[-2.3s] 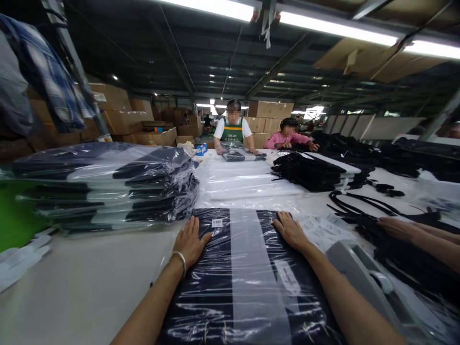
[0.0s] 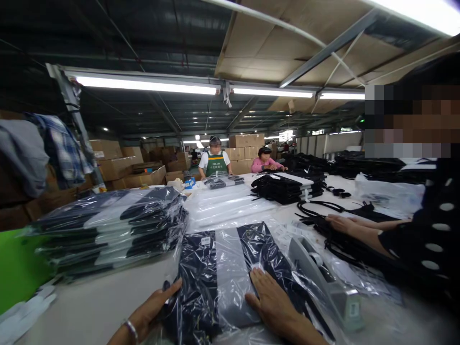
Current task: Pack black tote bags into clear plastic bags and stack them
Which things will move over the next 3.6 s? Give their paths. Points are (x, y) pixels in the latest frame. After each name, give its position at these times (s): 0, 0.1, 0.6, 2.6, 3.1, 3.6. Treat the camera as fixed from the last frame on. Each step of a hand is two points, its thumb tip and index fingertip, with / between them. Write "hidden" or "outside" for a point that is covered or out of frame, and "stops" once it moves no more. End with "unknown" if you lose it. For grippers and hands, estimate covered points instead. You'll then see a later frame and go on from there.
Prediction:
black tote bag in clear plastic bag: (231, 280) (231, 279) (232, 280) hidden (225, 299) (227, 304)
left hand: (184, 279)/(187, 298) (188, 277)/(191, 294) (190, 273)/(195, 273) unknown

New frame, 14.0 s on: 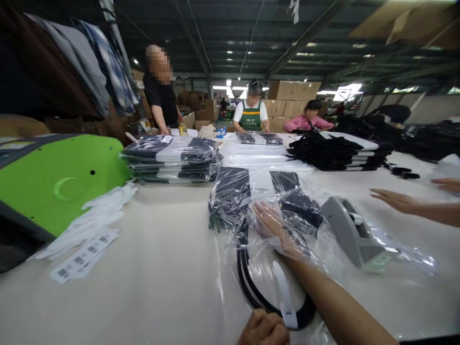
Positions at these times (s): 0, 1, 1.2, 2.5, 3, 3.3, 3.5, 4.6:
black tote bag in clear plastic bag: (264, 216) (273, 236) (272, 236) (271, 231) (273, 231) (272, 232) (272, 231) (271, 224)
left hand: (292, 337)/outside outside outside/(284, 342) outside/(149, 337) (194, 261)/(190, 248) (185, 270)/(181, 253) (182, 290)/(169, 262) (263, 223)/(264, 224)
right hand: (260, 218)/(250, 207) outside outside/(296, 321) outside/(409, 332) outside/(416, 343) unknown

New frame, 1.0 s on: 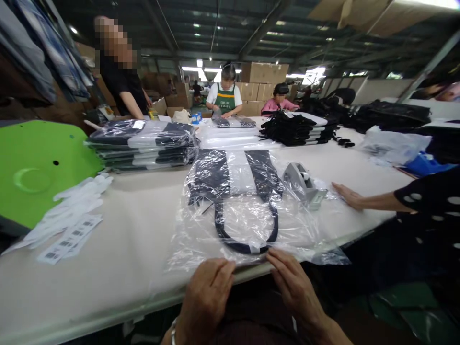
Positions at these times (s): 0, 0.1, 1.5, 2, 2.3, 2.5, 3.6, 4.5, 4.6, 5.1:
left hand: (228, 275)/(234, 263) (246, 266)/(251, 253) (159, 296)/(151, 276) (181, 223)/(177, 216) (174, 230)/(169, 221) (173, 242)/(159, 229) (237, 187)/(238, 188) (209, 189)/(206, 192) (206, 188)/(203, 192) (203, 188)/(200, 188)
right hand: (276, 273)/(267, 257) (266, 254)/(260, 243) (321, 245)/(328, 235) (339, 241)/(333, 242) unknown

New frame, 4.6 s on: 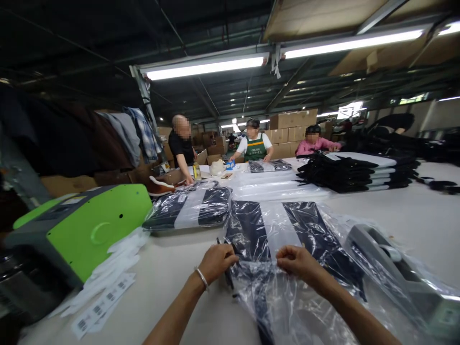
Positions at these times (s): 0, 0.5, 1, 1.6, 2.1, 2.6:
left hand: (237, 257)/(234, 262) (233, 254)/(230, 253) (272, 261)/(266, 260) stops
right hand: (277, 262)/(278, 260) (279, 260)/(279, 262) (289, 255)/(289, 256) (426, 275)/(432, 288) outside (442, 323)/outside

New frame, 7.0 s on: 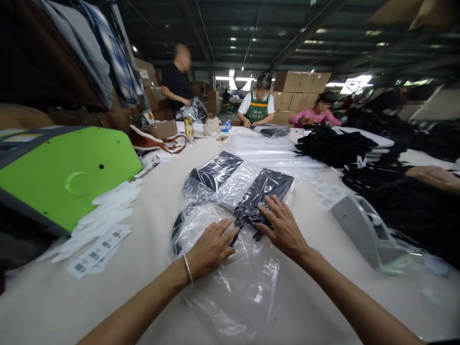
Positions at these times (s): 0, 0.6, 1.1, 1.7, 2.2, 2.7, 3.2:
black tote bag in clear plastic bag: (234, 201) (238, 203) (237, 200) (244, 206) (244, 217) (241, 216) (231, 206)
left hand: (235, 250)/(241, 231) (262, 243)/(258, 241) (274, 229)/(271, 225) (259, 330)/(263, 287) (240, 340)/(251, 333) (242, 258)/(248, 250) (222, 244)/(232, 237)
right hand: (260, 223)/(258, 207) (279, 199)/(271, 206) (276, 205)/(274, 214) (273, 226)/(266, 225) outside/(259, 290) (254, 307)/(246, 302) (244, 260)/(240, 262)

